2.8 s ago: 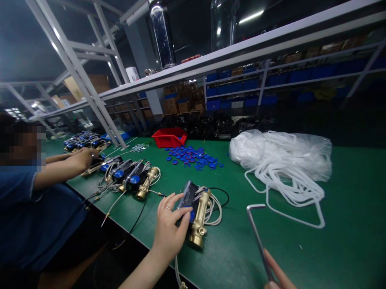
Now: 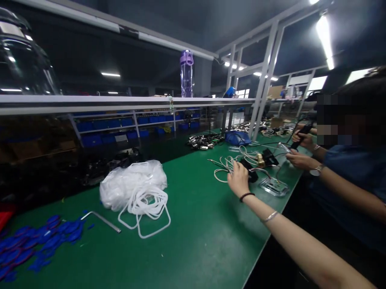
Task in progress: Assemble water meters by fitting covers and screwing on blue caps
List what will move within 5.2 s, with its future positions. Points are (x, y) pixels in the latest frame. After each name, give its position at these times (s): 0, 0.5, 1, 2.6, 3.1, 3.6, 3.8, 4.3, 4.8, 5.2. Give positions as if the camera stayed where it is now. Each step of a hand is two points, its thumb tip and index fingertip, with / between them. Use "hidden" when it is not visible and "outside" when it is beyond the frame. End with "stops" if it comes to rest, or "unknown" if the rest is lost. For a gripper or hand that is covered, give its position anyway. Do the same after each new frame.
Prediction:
black and brass water meter with cables: (247, 173) (244, 178) (177, 277) outside stops
clear meter cover with circuit board: (273, 187) (276, 196) outside outside outside outside outside outside stops
white rubber gasket: hidden hidden hidden (84, 212) outside outside outside outside outside outside
right hand: (224, 171)/(228, 162) (233, 175)/(235, 175) outside (92, 227)/(92, 226) unknown

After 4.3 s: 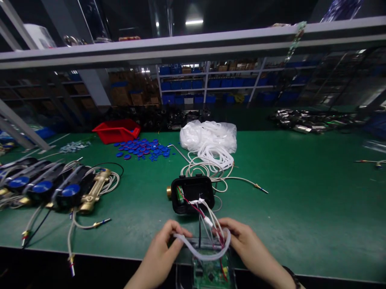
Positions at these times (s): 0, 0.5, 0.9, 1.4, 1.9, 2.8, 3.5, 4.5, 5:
clear meter cover with circuit board: (206, 271) (206, 271) (206, 271) (206, 271) (206, 271) (206, 271) (210, 257) (246, 229) (251, 220)
white rubber gasket: (204, 247) (192, 197) (191, 196) (192, 196) (194, 196) (194, 196) (197, 195) stops
left hand: (184, 234)/(182, 238) (176, 201)/(174, 196) (172, 192)/(172, 185) (177, 183)/(175, 184) (182, 176)/(181, 174) (192, 211)/(170, 184) (189, 259)/(181, 265) (204, 202)/(221, 208) (192, 234)/(197, 246)
right hand: (218, 229)/(213, 229) (211, 186)/(209, 182) (205, 179)/(202, 178) (206, 179)/(205, 179) (197, 175)/(196, 174) (205, 213)/(205, 179) (250, 221)/(241, 208) (236, 227)/(239, 207) (237, 221)/(237, 205)

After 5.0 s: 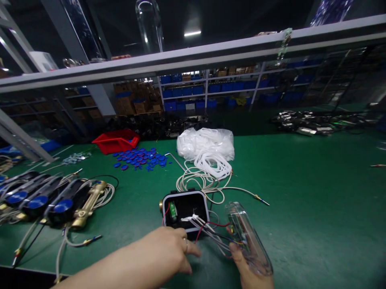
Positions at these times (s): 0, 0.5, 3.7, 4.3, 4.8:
black and brass water meter with cables: (185, 212) (185, 212) (187, 237) (184, 210) (188, 207)
clear meter cover with circuit board: (249, 239) (241, 251) (171, 217) (173, 181) (175, 180)
white rubber gasket: (186, 212) (186, 212) hidden (182, 201) (187, 203)
left hand: (181, 256)/(186, 271) (174, 214)/(173, 224) (169, 228)/(176, 205) (176, 207)/(185, 204) (173, 199)/(176, 199)
right hand: (232, 240)/(234, 220) (225, 251)/(226, 224) (200, 238)/(176, 229) (181, 185)/(175, 183) (180, 185)/(176, 183)

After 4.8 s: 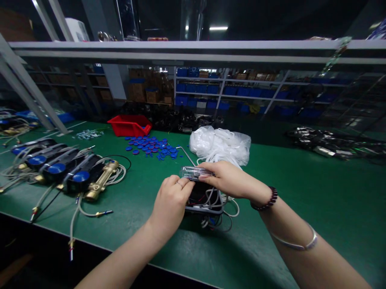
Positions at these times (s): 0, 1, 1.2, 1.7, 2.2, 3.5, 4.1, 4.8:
black and brass water meter with cables: (204, 201) (200, 201) (200, 201) (200, 201) (200, 201) (196, 205) (199, 200) (193, 205)
clear meter cover with circuit board: (199, 173) (201, 178) (201, 177) (201, 176) (199, 180) (197, 190) (199, 194) (193, 194)
white rubber gasket: (203, 197) (200, 198) (200, 198) (200, 198) (200, 198) (196, 203) (199, 198) (193, 198)
left hand: (190, 190)/(193, 191) (201, 194)/(203, 197) (200, 192)/(202, 193) (198, 191)/(203, 195) (189, 198)/(195, 193) (186, 192)/(189, 179) (188, 193)/(173, 183) (181, 192)/(185, 207)
right hand: (199, 178)/(194, 175) (207, 205)/(190, 172) (206, 198)/(190, 172) (205, 185)/(189, 175) (205, 185)/(192, 177) (208, 199)/(195, 186) (195, 213)/(194, 195) (213, 195)/(206, 180)

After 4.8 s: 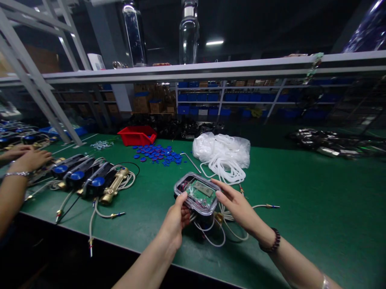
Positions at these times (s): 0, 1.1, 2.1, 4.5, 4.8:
L-shaped metal hex key: (191, 161) (191, 161) (191, 161) hidden (206, 164)
black and brass water meter with cables: (198, 202) (210, 223) (192, 231) (194, 203) (199, 209)
clear meter cover with circuit board: (198, 193) (207, 255) (198, 254) (179, 205) (182, 188)
round blue cap: hidden hidden hidden (180, 176) (201, 210)
left hand: (187, 191)/(190, 205) (216, 232)/(211, 221) (188, 236)/(187, 240) (178, 170)/(183, 171) (201, 206)/(205, 212)
right hand: (215, 192)/(209, 180) (216, 192)/(213, 213) (186, 223)/(194, 229) unknown

